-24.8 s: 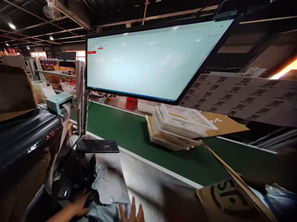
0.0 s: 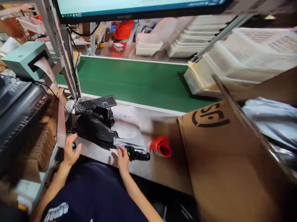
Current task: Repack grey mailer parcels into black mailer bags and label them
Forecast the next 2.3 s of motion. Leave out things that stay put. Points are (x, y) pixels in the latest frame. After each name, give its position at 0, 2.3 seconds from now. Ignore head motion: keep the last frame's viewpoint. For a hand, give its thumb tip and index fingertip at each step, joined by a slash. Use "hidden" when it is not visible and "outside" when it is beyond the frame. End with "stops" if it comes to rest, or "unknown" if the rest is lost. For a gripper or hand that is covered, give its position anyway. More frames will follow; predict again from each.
grey mailer parcel: (128, 126) (212, 209)
black mailer bag: (95, 128) (124, 127)
black handheld barcode scanner: (136, 154) (70, 126)
left hand: (83, 141)/(81, 133) (120, 143)/(121, 142)
right hand: (119, 150)/(118, 147) outside/(219, 212)

